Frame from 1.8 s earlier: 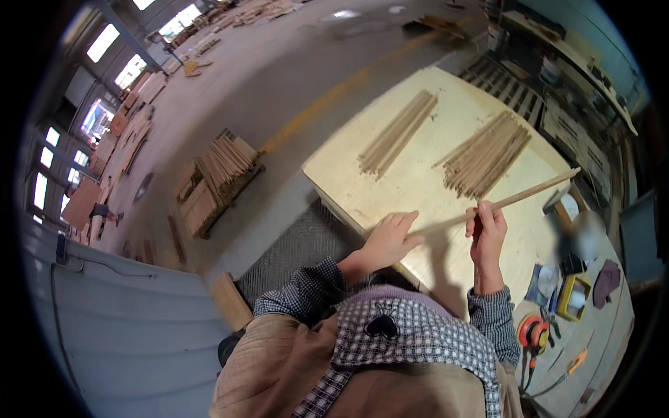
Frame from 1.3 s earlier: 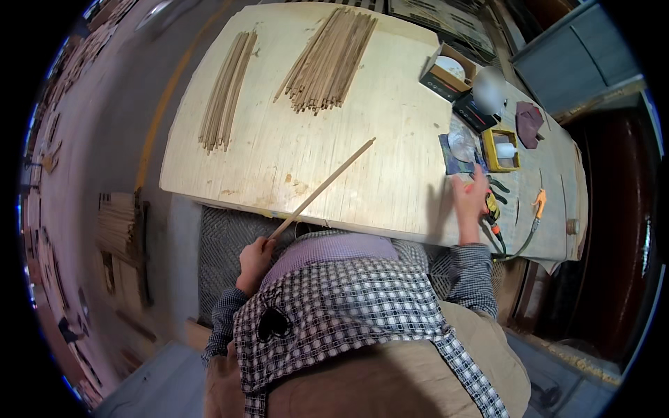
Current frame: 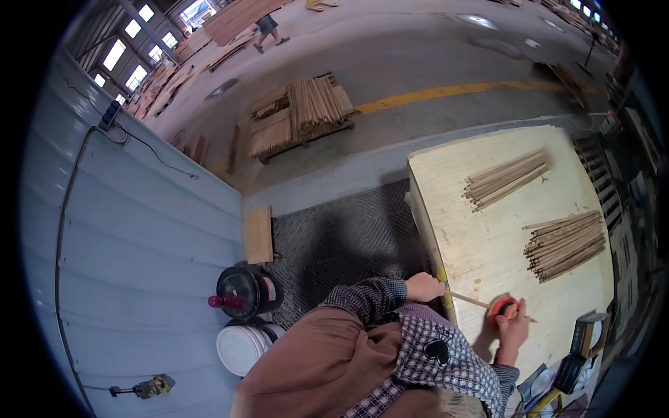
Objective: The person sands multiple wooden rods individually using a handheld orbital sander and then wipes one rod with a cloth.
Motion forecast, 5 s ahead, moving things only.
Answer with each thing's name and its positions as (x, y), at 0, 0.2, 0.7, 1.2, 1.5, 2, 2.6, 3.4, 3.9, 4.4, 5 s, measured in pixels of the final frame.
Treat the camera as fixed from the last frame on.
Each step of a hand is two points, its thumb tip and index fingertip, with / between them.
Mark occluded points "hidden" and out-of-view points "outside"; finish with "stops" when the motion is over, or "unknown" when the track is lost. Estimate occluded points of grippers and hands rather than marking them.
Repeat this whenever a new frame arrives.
red orbital sander: (505, 312) (470, 307) (474, 308) (479, 305) (518, 320) (520, 322) (518, 325) (472, 303) (521, 325) (496, 313) (513, 319)
left hand: (442, 296)/(434, 291) (444, 297)/(436, 292) (440, 294)/(433, 286) (442, 292)/(434, 286) (438, 292)/(430, 285) (432, 289)/(424, 283) stops
right hand: (500, 322)/(524, 301) (470, 317)/(489, 292) (474, 317)/(488, 302) (472, 313)/(488, 293) (514, 323)/(537, 312) (514, 324)/(535, 314) (515, 329)/(534, 316) (469, 307)/(477, 294) (520, 329)/(535, 318) (493, 319)/(506, 305) (509, 323)/(528, 311)

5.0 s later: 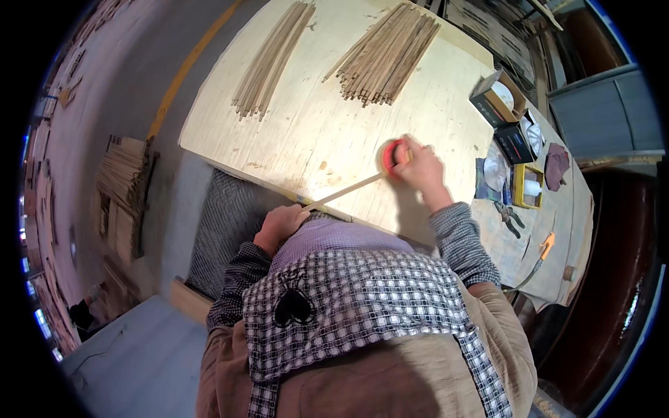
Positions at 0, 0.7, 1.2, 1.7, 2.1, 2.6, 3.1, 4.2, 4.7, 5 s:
red orbital sander: (397, 159) (378, 164) (373, 165) (348, 182) (394, 154) (388, 155) (372, 163) (376, 163) (331, 191) (379, 163)
right hand: (396, 166)/(404, 139) (381, 173)/(383, 146) (378, 174)/(381, 144) (350, 188)/(345, 166) (394, 162)/(402, 135) (389, 164)/(397, 133) (377, 171)/(378, 144) (378, 173)/(383, 139) (337, 203)/(327, 175) (382, 172)/(386, 141)

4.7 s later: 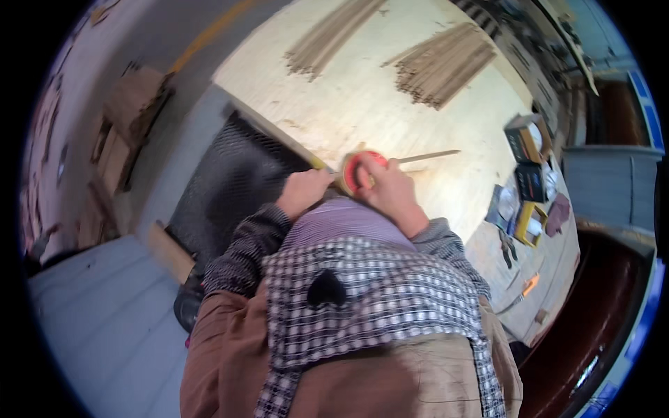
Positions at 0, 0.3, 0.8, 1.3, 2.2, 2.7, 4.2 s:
red orbital sander: (364, 172) (412, 160) (392, 164) (439, 152) (366, 167) (444, 154) (377, 162)
right hand: (366, 186)/(365, 156) (413, 169)/(425, 140) (393, 174)/(397, 147) (440, 158)/(452, 135) (362, 175)/(362, 158) (444, 157)/(455, 138) (376, 170)/(376, 148)

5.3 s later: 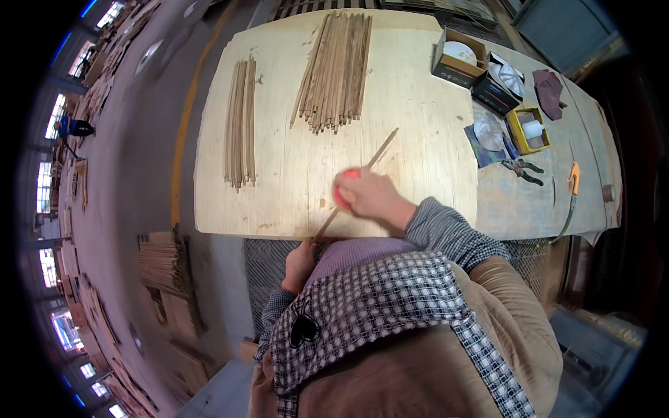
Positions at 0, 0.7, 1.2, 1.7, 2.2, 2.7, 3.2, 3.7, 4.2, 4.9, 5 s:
red orbital sander: (351, 189) (387, 153) (339, 211) (362, 185) (371, 173) (351, 202) (353, 189) (346, 202) (368, 177) (331, 227) (339, 213)
right hand: (353, 195)/(343, 180) (385, 151)/(380, 133) (343, 217)/(327, 199) (373, 191)/(360, 164) (377, 178)/(367, 151) (356, 211)/(339, 188) (360, 193)/(344, 171) (344, 202)/(338, 193) (372, 174)/(365, 162) (334, 231)/(323, 221) (341, 219)/(332, 208)

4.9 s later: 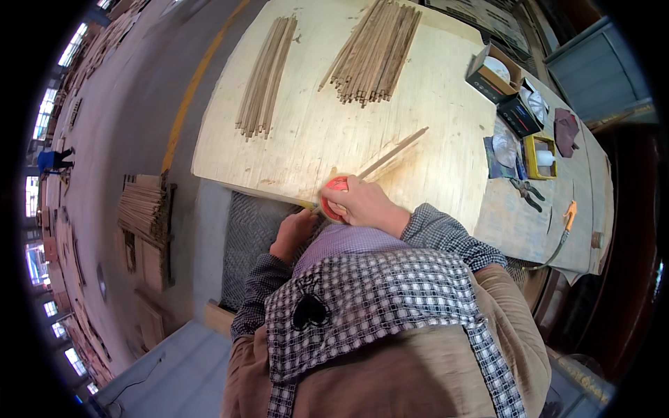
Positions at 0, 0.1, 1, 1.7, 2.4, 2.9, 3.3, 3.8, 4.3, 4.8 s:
thin wooden rod: (369, 170) (366, 170) (369, 175) (374, 174) (370, 176) (353, 145) (366, 120) (265, 119) (238, 89) (255, 72)
red orbital sander: (338, 198) (350, 185) (373, 168) (396, 152) (381, 165) (463, 153) (447, 168) (438, 168) (445, 169) (448, 172)
left hand: (314, 216)/(306, 220) (314, 217)/(306, 221) (316, 220)/(309, 225) (318, 215)/(310, 218) (316, 218)/(312, 229) (299, 219)/(292, 222) (299, 208)/(291, 209) (267, 197)/(267, 199) (227, 136)/(228, 140) (242, 117)/(242, 115)
right hand: (340, 202)/(331, 189) (350, 191)/(343, 178) (374, 175)/(367, 154) (397, 161)/(398, 133) (382, 174)/(378, 148) (460, 159)/(488, 131) (448, 178)/(467, 139) (436, 179)/(450, 144) (443, 176)/(465, 151) (444, 179)/(470, 157)

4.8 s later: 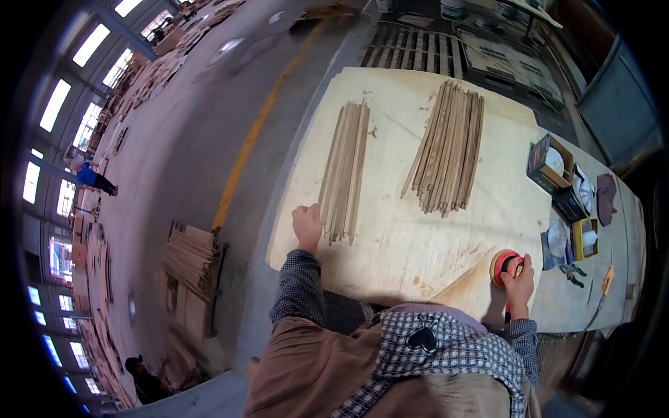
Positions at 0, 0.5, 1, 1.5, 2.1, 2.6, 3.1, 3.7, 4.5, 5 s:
red orbital sander: (509, 269) (507, 269) (508, 271) (506, 267) (501, 249) (473, 265) (425, 310) (484, 262) (494, 256) (497, 257)
thin wooden rod: (419, 143) (421, 139) (404, 145) (448, 258) (447, 291) (446, 297) (450, 293) (449, 294) (456, 291) (454, 291)
left hand: (317, 210)/(316, 207) (401, 192)/(398, 181) (380, 192)/(377, 191) (395, 302)/(388, 304) (395, 325)/(383, 330) (399, 320)/(389, 323) stops
right hand: (506, 275)/(528, 254) (503, 276)/(527, 257) (503, 275)/(526, 258) (502, 271)/(523, 244) (504, 256)/(514, 223) (474, 275)/(474, 244) (431, 317)/(420, 302) (488, 270)/(490, 242) (497, 264)/(498, 238) (495, 268)/(500, 238)

